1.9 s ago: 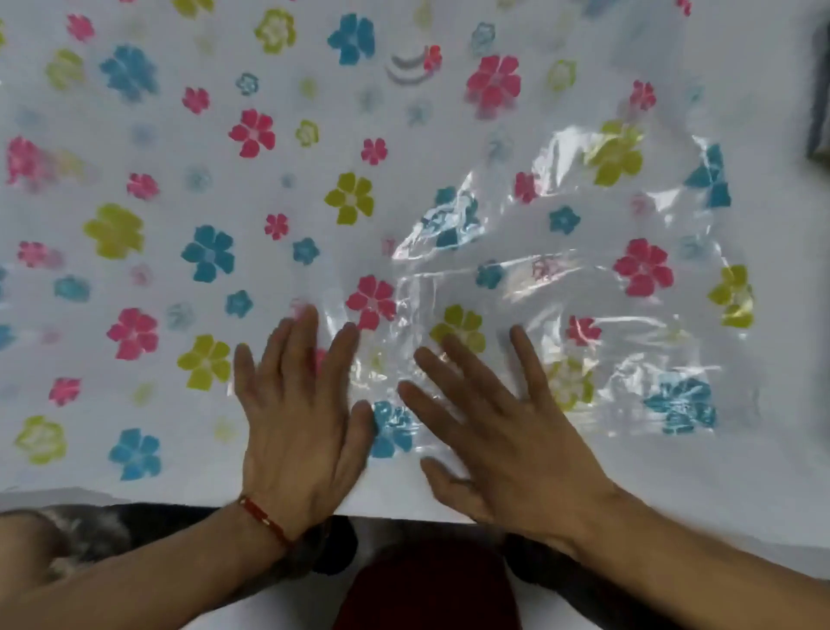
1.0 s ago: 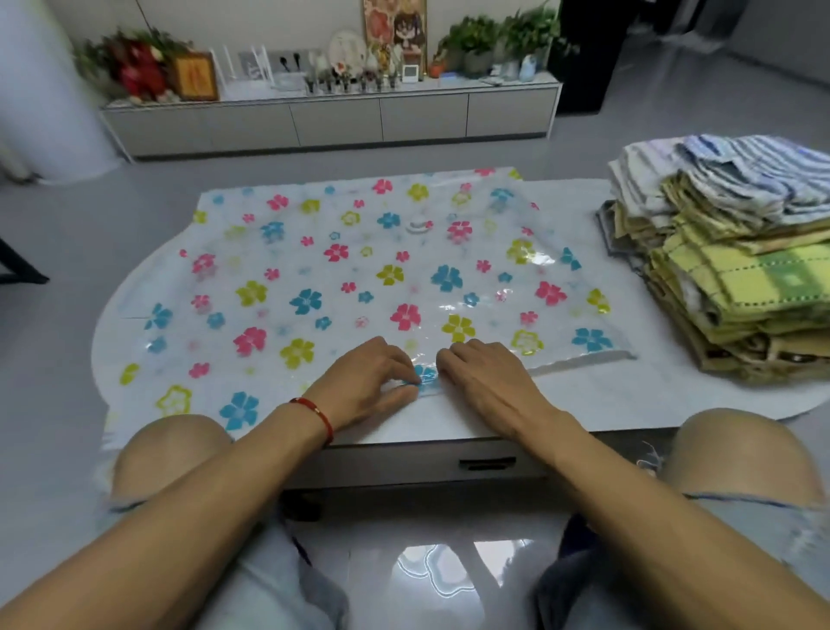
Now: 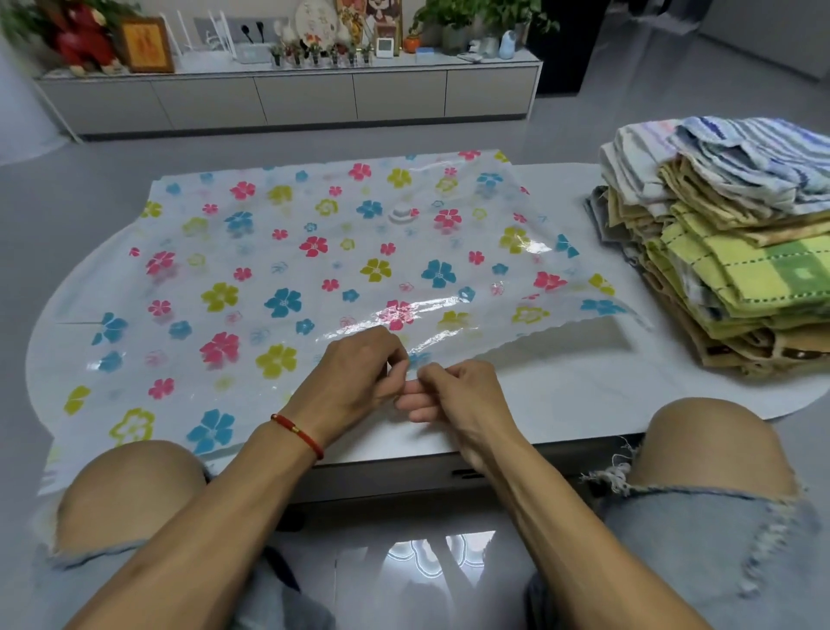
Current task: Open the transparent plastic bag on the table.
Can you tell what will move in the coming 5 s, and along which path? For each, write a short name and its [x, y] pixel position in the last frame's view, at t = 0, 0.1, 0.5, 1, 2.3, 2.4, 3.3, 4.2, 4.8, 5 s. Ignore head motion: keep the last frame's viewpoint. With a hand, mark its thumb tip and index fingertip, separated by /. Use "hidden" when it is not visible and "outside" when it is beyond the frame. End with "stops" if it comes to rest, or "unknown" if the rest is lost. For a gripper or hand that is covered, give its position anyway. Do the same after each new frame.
floral transparent plastic bag: [340, 279] [340, 279] [341, 279] [347, 277] [355, 279] [359, 277] [393, 272] [406, 276] [410, 272] [414, 277]
left hand: [397, 368]/[397, 372] [388, 352]/[389, 355] [406, 375]/[407, 370] [414, 393]/[410, 321] [388, 366]/[372, 264] [384, 364]/[384, 271] [279, 332]/[316, 312] [256, 357]/[278, 314] [200, 320]/[236, 274] [157, 262]/[197, 212]
right hand: [423, 376]/[402, 390] [427, 380]/[408, 398] [430, 387]/[410, 406] [487, 380]/[476, 346] [562, 379]/[573, 345] [498, 388]/[491, 352] [385, 415]/[379, 408] [319, 419]/[311, 423] [249, 403]/[237, 388] [270, 451]/[271, 464]

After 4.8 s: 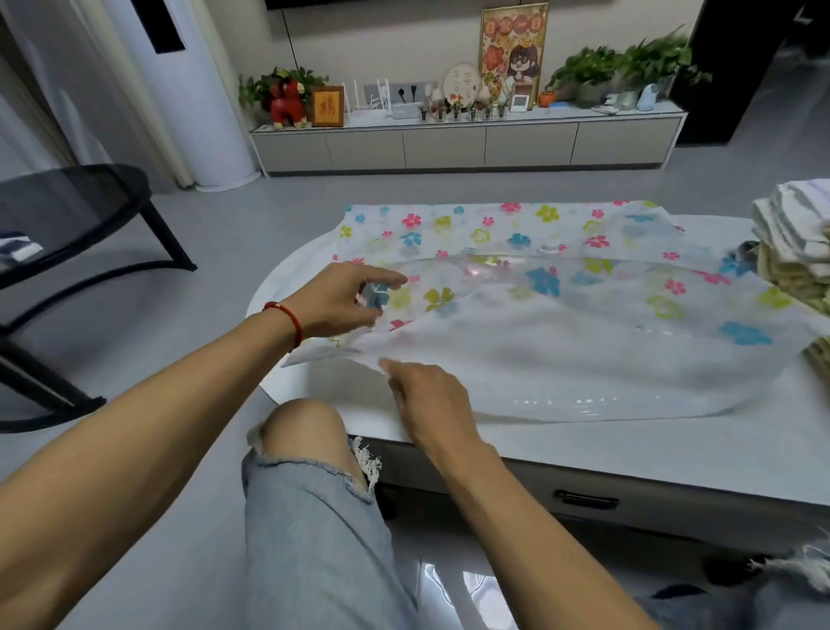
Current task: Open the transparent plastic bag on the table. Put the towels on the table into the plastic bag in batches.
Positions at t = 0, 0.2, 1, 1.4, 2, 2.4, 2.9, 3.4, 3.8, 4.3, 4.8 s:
floral transparent plastic bag: [532, 301] [535, 306] [449, 329] [483, 316] [516, 309] [497, 305] [500, 287] [524, 285] [515, 313] [523, 284] [469, 293]
blue striped towel: outside outside outside outside outside outside [593, 254] [561, 240] [560, 247] stops
left hand: [372, 312]/[400, 282] [350, 266]/[383, 234] [510, 310]/[542, 259] [559, 282]/[571, 216] [586, 274]/[588, 205] [584, 263]/[591, 184] [585, 235]/[619, 138] [582, 239]/[632, 144] [587, 267]/[624, 210] [549, 354]/[541, 332] [498, 353]/[504, 280]
right hand: [394, 382]/[385, 370] [402, 425]/[399, 437] [510, 377]/[527, 340] outside outside outside [593, 282]/[594, 262] [578, 259]/[570, 250] [722, 309]/[707, 307] outside outside

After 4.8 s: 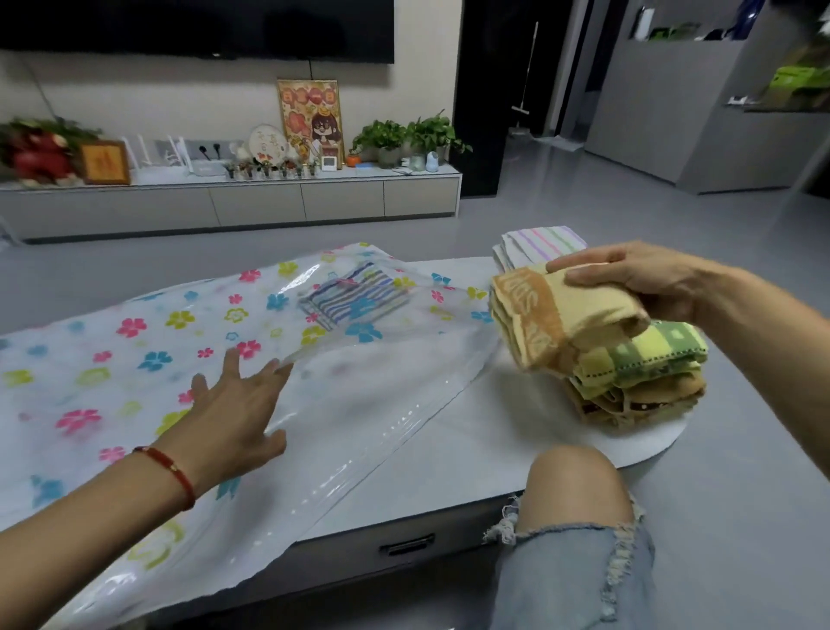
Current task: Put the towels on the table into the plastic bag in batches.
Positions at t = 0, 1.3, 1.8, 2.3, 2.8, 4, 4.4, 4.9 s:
floral transparent plastic bag: [246, 370] [252, 378] [257, 392] [259, 399] [219, 412] [234, 379] [252, 388] [264, 412]
yellow towel with orange lettered band: [564, 316] [279, 327] [254, 352] stops
green and yellow checked towel: [642, 353] [642, 353] [627, 324] [607, 338] [312, 396] [128, 389] [142, 404] [142, 404]
left hand: [289, 427]/[286, 350] [257, 366]/[266, 269] [311, 347]/[315, 281] [285, 394]/[300, 339] [241, 451]/[249, 401] [131, 456]/[126, 311] [160, 445]/[151, 326] [360, 414]/[361, 353]
right hand: [567, 279]/[548, 271] [248, 360]/[258, 333] [593, 302]/[581, 288] [606, 330]/[594, 299] [341, 364]/[329, 338] [93, 429]/[111, 398] [146, 445]/[129, 426] [448, 391]/[449, 395]

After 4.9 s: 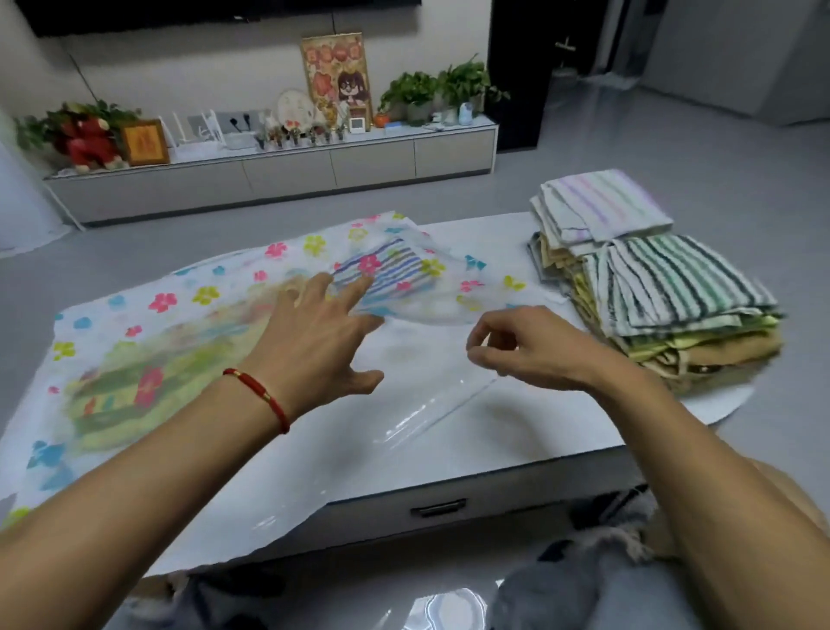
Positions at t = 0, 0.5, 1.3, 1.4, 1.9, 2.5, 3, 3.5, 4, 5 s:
floral transparent plastic bag: [285, 377] [313, 359] [289, 369] [287, 374] [291, 326] [298, 324] [288, 353] [332, 351] [311, 375] [252, 367]
green, black and white striped towel: [677, 279] [649, 284] [446, 319] [407, 352] [367, 246] [386, 255] stops
green and yellow checked towel: [681, 343] [681, 343] [681, 343] [681, 343] [681, 343] [681, 343] [681, 343] [659, 295] [672, 312] [286, 300]
left hand: [382, 378]/[382, 316] [409, 311]/[406, 248] [390, 238]/[375, 168] [387, 237]/[372, 164] [364, 216]/[362, 126] [376, 240]/[373, 152] [400, 279]/[400, 205] [412, 306]/[410, 241] [359, 348]/[357, 305] [260, 296]/[263, 202]
right hand: [474, 354]/[476, 358] [704, 280]/[722, 252] [471, 308]/[454, 267] [435, 348]/[415, 316] [384, 264]/[383, 239] [385, 284]/[389, 276] [462, 323]/[462, 336] [706, 287]/[705, 274] [666, 300]/[645, 257] [284, 325]/[300, 295]

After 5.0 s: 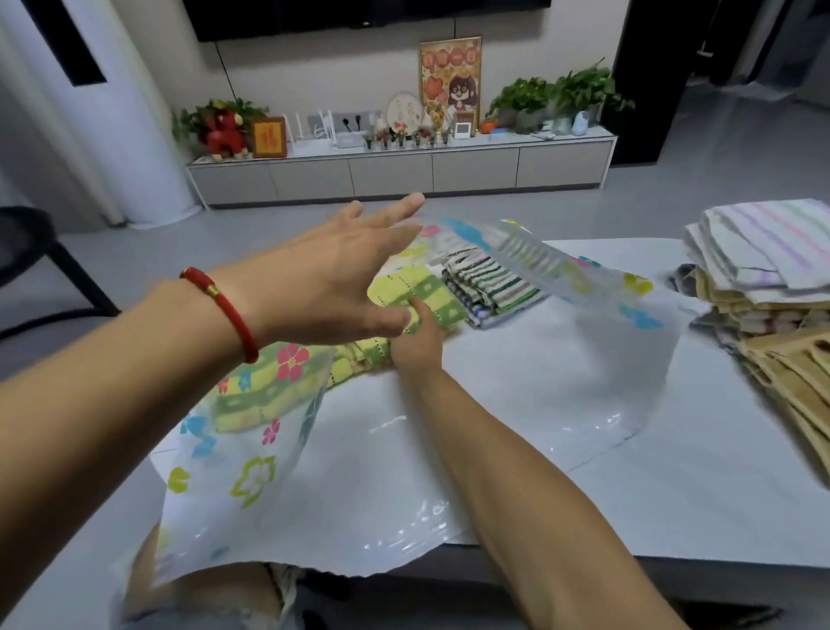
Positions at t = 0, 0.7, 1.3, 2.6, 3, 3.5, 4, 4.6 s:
floral transparent plastic bag: [396, 390] [383, 403] [422, 408] [439, 400] [383, 398] [394, 395] [408, 384] [413, 397]
tan towel with brown dotted trim: [794, 383] [794, 383] outside outside outside [373, 445] [309, 348] [315, 340]
left hand: [416, 313]/[430, 208] [414, 341]/[441, 254] [510, 367]/[524, 306] [498, 393]/[501, 320] [408, 460]/[399, 377] [335, 421]/[359, 299] [282, 356]/[332, 223] [291, 370]/[345, 247]
right hand: [396, 332]/[413, 302] [433, 380]/[426, 331] outside outside outside/[821, 365] [427, 413]/[405, 365] [281, 362]/[302, 338] [286, 398]/[277, 374]

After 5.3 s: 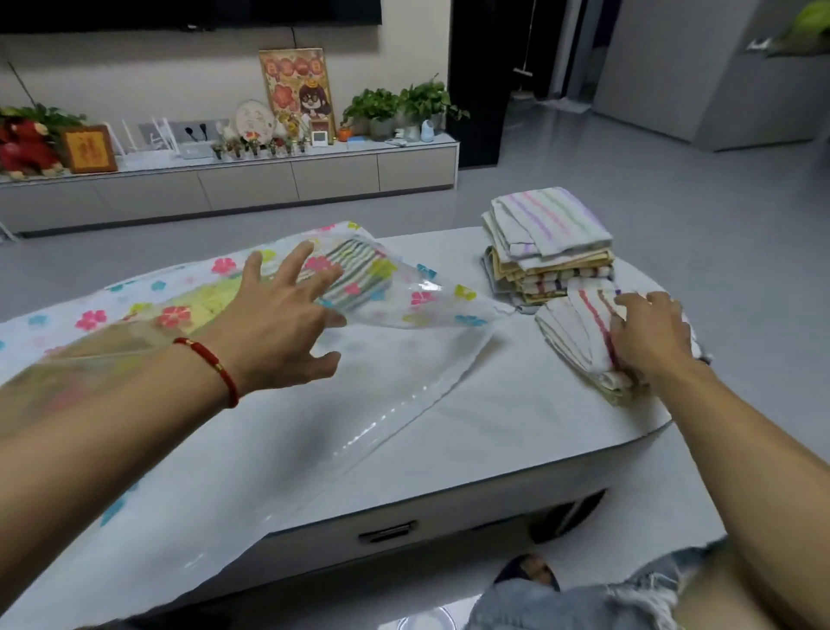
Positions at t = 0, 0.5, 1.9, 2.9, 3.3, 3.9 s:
floral transparent plastic bag: [233, 403] [254, 398] [224, 401] [235, 403] [218, 401] [211, 382]
white towel with red and blue stripes: [599, 335] [607, 329] [379, 326] stops
yellow adidas towel: [617, 392] [617, 392] [617, 392] [605, 363] [562, 421] [368, 316]
left hand: [341, 358]/[347, 319] [354, 342]/[355, 289] [340, 292]/[347, 236] [354, 325]/[358, 274] [322, 305]/[317, 231] [297, 275]/[299, 201]
right hand: [620, 318]/[619, 305] [634, 341]/[633, 299] [403, 354]/[408, 324] [609, 362]/[603, 328] [557, 374]/[518, 348] [387, 314]/[395, 287]

